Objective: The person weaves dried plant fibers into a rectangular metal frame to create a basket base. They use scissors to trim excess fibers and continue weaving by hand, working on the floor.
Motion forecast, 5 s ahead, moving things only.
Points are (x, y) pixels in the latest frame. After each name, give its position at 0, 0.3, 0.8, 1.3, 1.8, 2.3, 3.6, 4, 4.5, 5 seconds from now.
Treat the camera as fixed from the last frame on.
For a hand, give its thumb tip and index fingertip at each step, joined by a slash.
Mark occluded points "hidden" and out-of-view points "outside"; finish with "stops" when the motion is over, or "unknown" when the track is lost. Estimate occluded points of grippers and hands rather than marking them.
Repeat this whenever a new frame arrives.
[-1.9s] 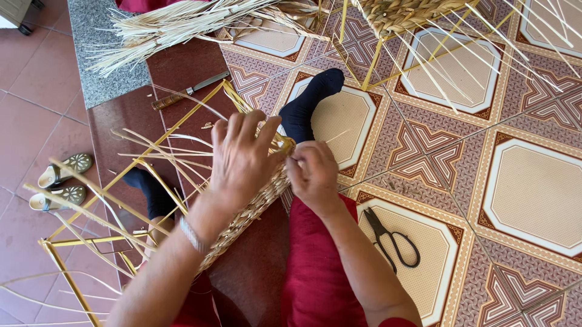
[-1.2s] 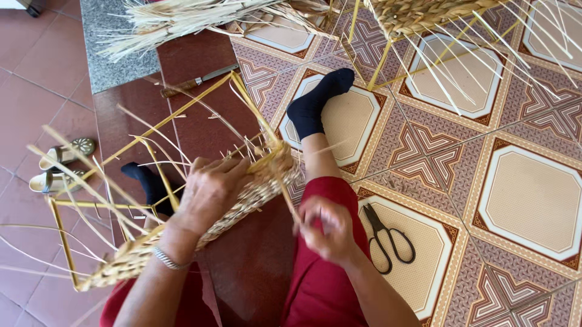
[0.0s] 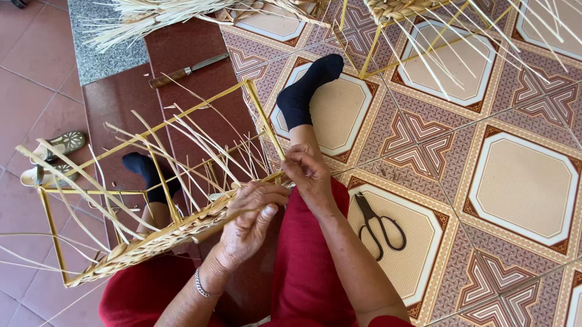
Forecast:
yellow metal basket frame with partly woven fibers: (168, 186) (166, 188) (167, 184) (171, 181) (174, 180) (175, 182) (173, 181) (171, 181) (175, 176) (175, 177)
flat tan dried fiber strand: (232, 218) (302, 245) (233, 147) (251, 100) (268, 121) (270, 108) (276, 150) (275, 150) (273, 155) (298, 206)
left hand: (282, 208)/(287, 202) (310, 223)/(307, 216) (253, 141)/(261, 147) (253, 92)/(210, 33) (263, 92)/(270, 38) (264, 75)/(268, 61) (287, 168)/(282, 148) (284, 168)/(281, 151) (273, 165)/(270, 120) (276, 178)/(272, 165)
right hand: (288, 163)/(283, 161) (284, 159)/(286, 169) (286, 165)/(287, 145) (283, 173)/(290, 157) (283, 172)/(297, 159) (284, 174)/(298, 160) (285, 174)/(300, 168) (283, 175)/(292, 171) (293, 174)/(295, 174) (323, 250)/(324, 250)

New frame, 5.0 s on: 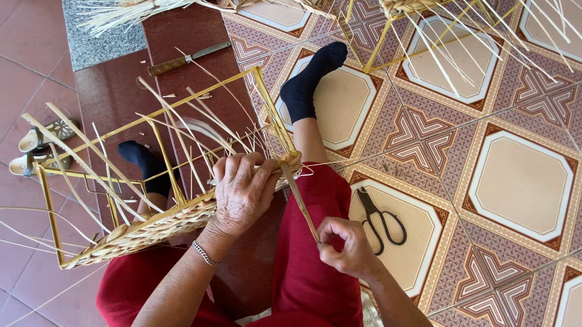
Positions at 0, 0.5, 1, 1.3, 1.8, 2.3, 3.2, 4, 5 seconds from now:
flat tan dried fiber strand: (300, 202) (287, 209) (282, 196) (300, 195) (269, 156) (244, 129) (265, 139) (285, 151) (285, 203)
left hand: (277, 173)/(273, 160) (276, 167)/(271, 161) (277, 169)/(269, 155) (272, 170)/(270, 161) (258, 158)/(261, 142) (243, 140)/(247, 134) (267, 143)/(270, 147) (279, 165)/(276, 154) (274, 173)/(270, 160)
right hand: (325, 245)/(326, 245) (301, 250)/(302, 245) (277, 203)/(286, 210) (303, 184)/(289, 178) (283, 170)/(275, 151) (279, 168)/(280, 165) (282, 176)/(297, 175) (281, 173)/(291, 173) (296, 235)/(298, 234)

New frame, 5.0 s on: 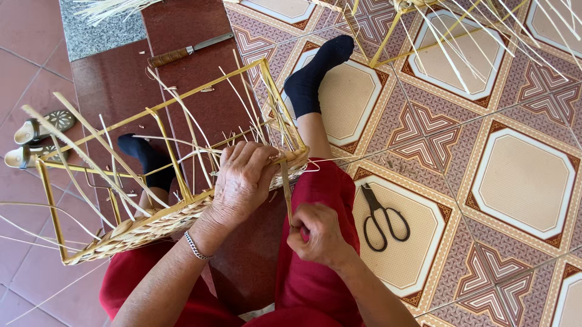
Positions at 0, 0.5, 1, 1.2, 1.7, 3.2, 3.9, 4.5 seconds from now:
flat tan dried fiber strand: (287, 195) (283, 203) (275, 188) (291, 186) (258, 131) (280, 148) (282, 154) (276, 157)
left hand: (277, 165)/(274, 152) (285, 156)/(277, 154) (279, 152)/(272, 146) (270, 173)/(268, 144) (260, 135)/(264, 127) (276, 151)/(283, 142) (283, 161)/(291, 144) (277, 169)/(281, 127)
right hand: (297, 228)/(300, 227) (278, 184)/(279, 189) (270, 202)/(279, 207) (290, 193)/(291, 201) (280, 163)/(285, 154) (283, 169)/(312, 142) (282, 178)/(294, 176) (285, 172)/(290, 173)

